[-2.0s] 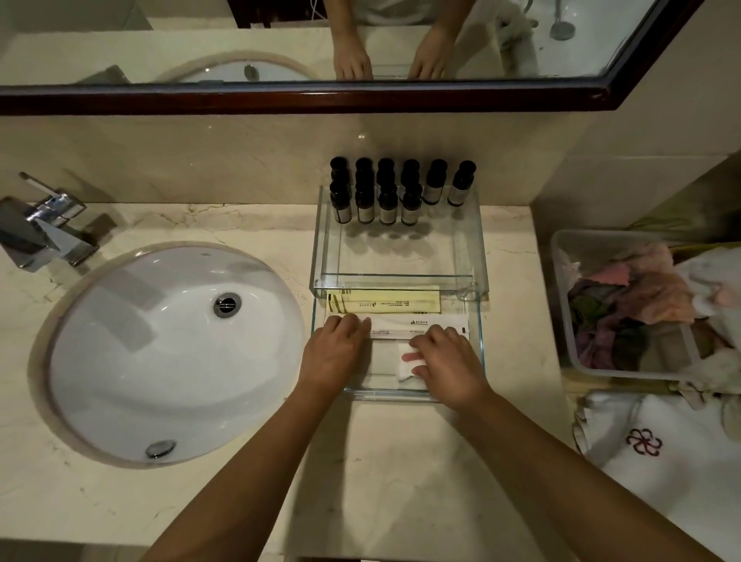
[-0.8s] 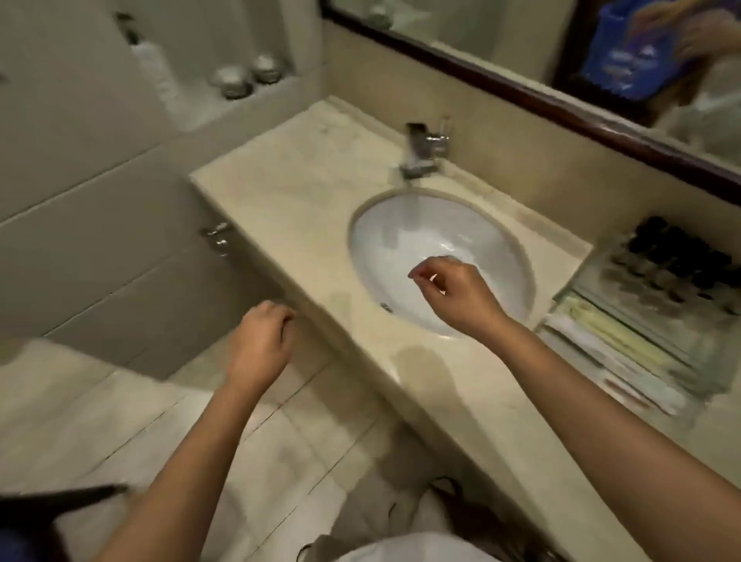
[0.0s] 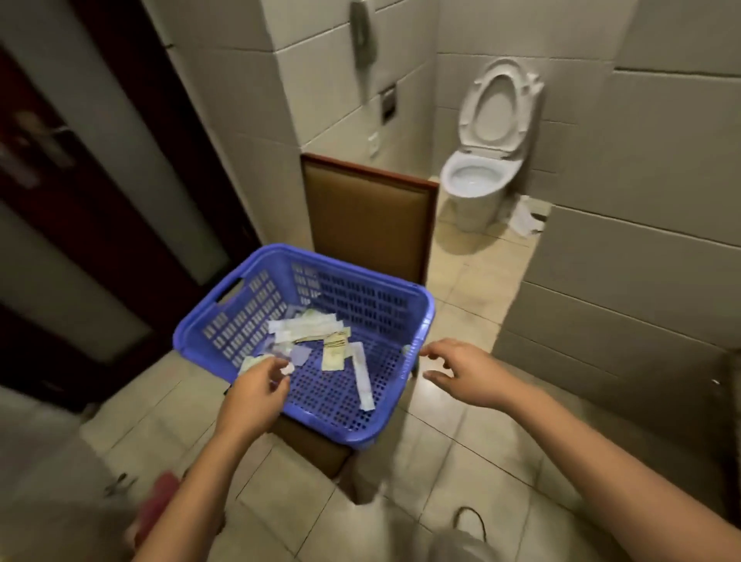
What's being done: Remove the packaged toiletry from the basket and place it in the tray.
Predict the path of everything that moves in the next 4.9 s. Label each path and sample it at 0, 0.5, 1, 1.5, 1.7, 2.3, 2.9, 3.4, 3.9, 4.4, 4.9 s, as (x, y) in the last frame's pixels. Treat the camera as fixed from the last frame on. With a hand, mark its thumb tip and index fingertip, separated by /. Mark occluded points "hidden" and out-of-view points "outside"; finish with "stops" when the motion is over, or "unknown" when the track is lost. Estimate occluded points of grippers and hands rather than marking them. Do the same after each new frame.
long white toiletry packet: (361, 375) (361, 375) (361, 375) (363, 381) (365, 376) (346, 355) (333, 325) (360, 234) (410, 159) (524, 199) outside
yellow sachet with wavy stripes: (333, 355) (333, 355) (333, 355) (333, 355) (333, 355) (333, 355) (316, 328) (263, 250) (301, 180) (452, 186) (701, 328)
left hand: (288, 375)/(288, 363) (311, 340)/(307, 336) (326, 351)/(325, 353) (324, 359)/(312, 359) (327, 356)/(315, 357) (333, 355)/(321, 355) (317, 329)/(314, 331) (261, 252)/(260, 250) (295, 181)/(293, 176) (444, 182)/(450, 175) (692, 325)/(700, 315)
right hand: (421, 367)/(415, 346) (390, 290)/(384, 273) (358, 342)/(358, 336) (354, 369)/(366, 366) (356, 366)/(360, 369) (335, 350)/(343, 353) (323, 319)/(328, 321) (346, 220)/(349, 229) (403, 143)/(403, 148) (508, 183)/(518, 179) outside

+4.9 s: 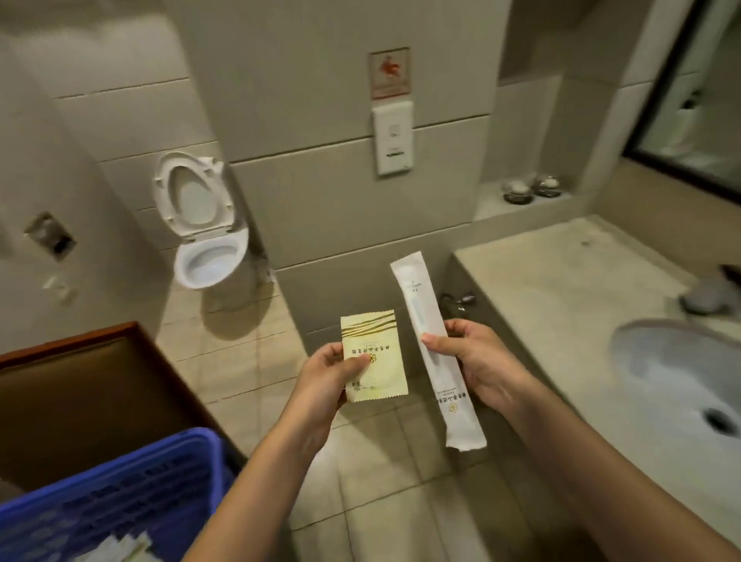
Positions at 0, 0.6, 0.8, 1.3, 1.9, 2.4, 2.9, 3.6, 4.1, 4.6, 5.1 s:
long white toiletry packet: (438, 351) outside outside outside outside outside outside outside outside stops
yellow sachet with wavy stripes: (374, 355) outside outside outside outside outside outside outside outside outside outside
left hand: (366, 360)/(367, 347) outside outside outside outside outside outside outside outside outside outside
right hand: (417, 337)/(422, 333) outside outside outside outside outside outside outside outside outside outside

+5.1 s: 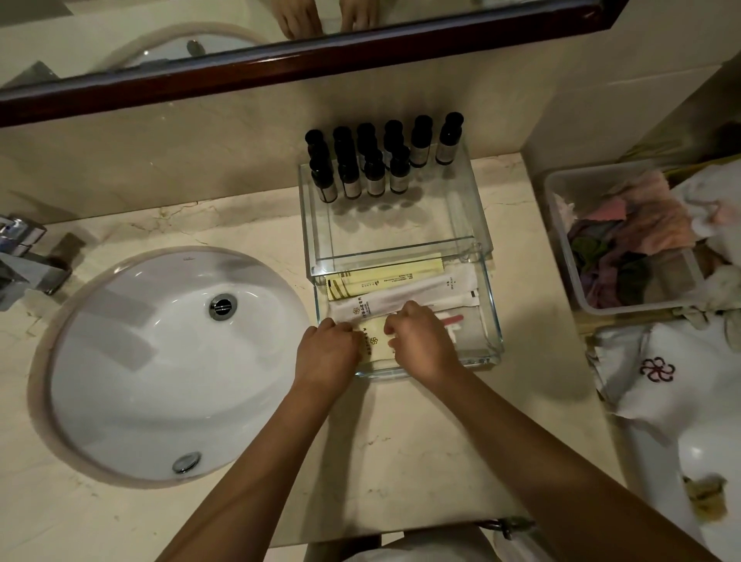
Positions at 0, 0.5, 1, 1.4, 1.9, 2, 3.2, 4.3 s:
left hand: (350, 344)/(359, 334) (364, 345)/(366, 313) (367, 341)/(372, 325) (358, 357)/(365, 345) (309, 381)/(313, 360) (267, 413)/(270, 389) unknown
right hand: (393, 332)/(385, 321) (421, 341)/(415, 327) (437, 338)/(425, 330) (468, 332)/(451, 320) (384, 318)/(371, 291) (351, 326)/(339, 299) unknown

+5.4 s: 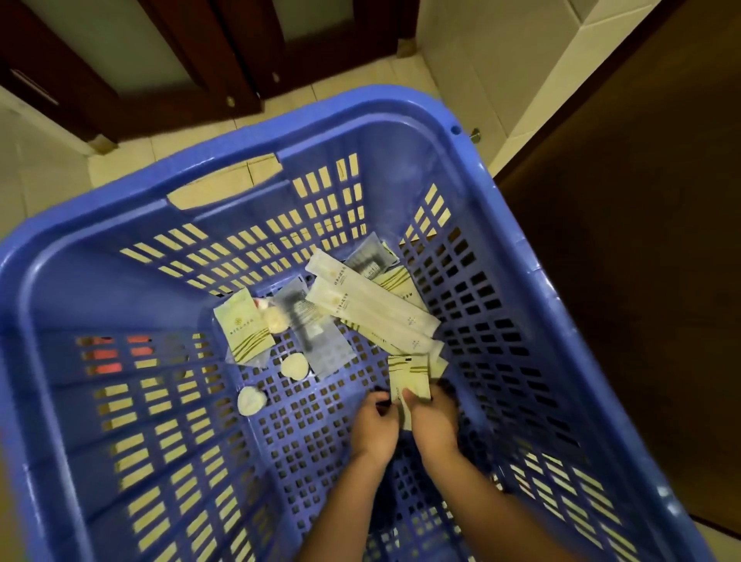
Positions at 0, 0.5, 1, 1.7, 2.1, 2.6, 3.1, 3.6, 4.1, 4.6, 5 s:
yellow sachet with gold band: (410, 387) (383, 416) (407, 533) (405, 317) (393, 332) (381, 364) hidden hidden hidden hidden hidden
long white packet with gold logo: (369, 320) (369, 320) (369, 320) (369, 320) (363, 340) (349, 382) outside hidden hidden hidden hidden
left hand: (393, 397)/(395, 392) (372, 399)/(378, 389) (290, 507)/(303, 501) (350, 358)/(354, 352) (372, 358)/(370, 354) (345, 376)/(342, 410) unknown
right hand: (406, 388)/(407, 390) (375, 412)/(368, 402) (398, 482)/(377, 489) (404, 310)/(414, 306) (400, 330)/(410, 330) (390, 349)/(388, 348) unknown

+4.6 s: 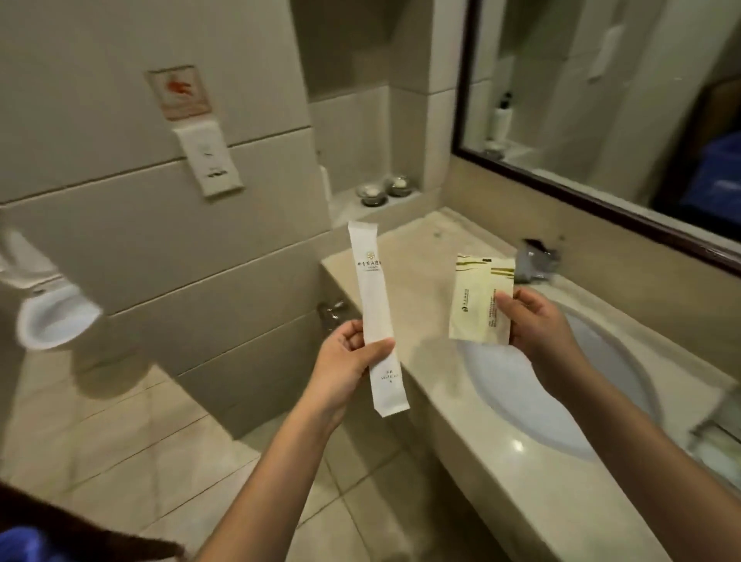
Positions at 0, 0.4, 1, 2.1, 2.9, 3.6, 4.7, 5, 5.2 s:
yellow sachet with gold band: (482, 299) (680, 399) outside outside outside outside (740, 520) (728, 512) (728, 512)
long white packet with gold logo: (376, 319) (542, 358) (696, 400) (737, 443) outside outside outside stops
left hand: (391, 345)/(386, 328) (548, 380)/(546, 370) (686, 418)/(688, 413) (720, 454)/(729, 451) outside outside outside (730, 524)/outside (686, 484)/(697, 466)
right hand: (497, 294)/(487, 296) (694, 400)/(684, 413) outside outside outside outside outside outside outside

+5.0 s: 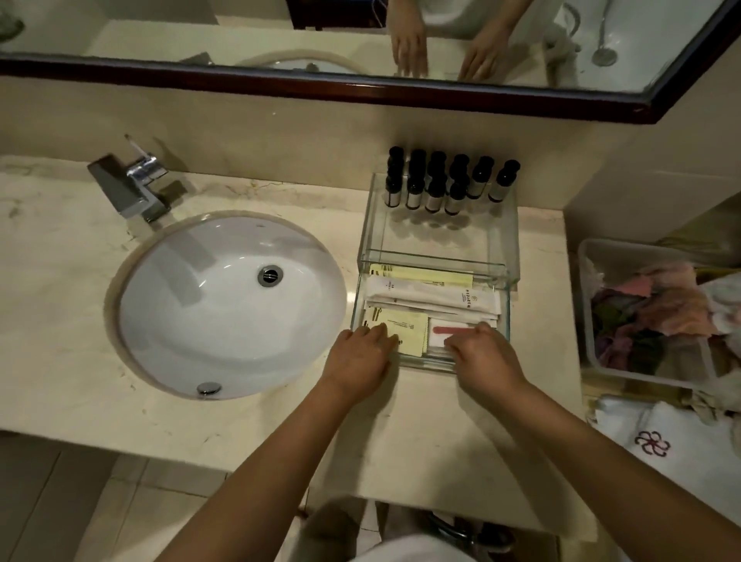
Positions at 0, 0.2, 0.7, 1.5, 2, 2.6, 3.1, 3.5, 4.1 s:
left hand: (388, 353)/(396, 327) (341, 359)/(348, 328) outside unknown
right hand: (460, 344)/(441, 341) (415, 320)/(402, 314) outside unknown

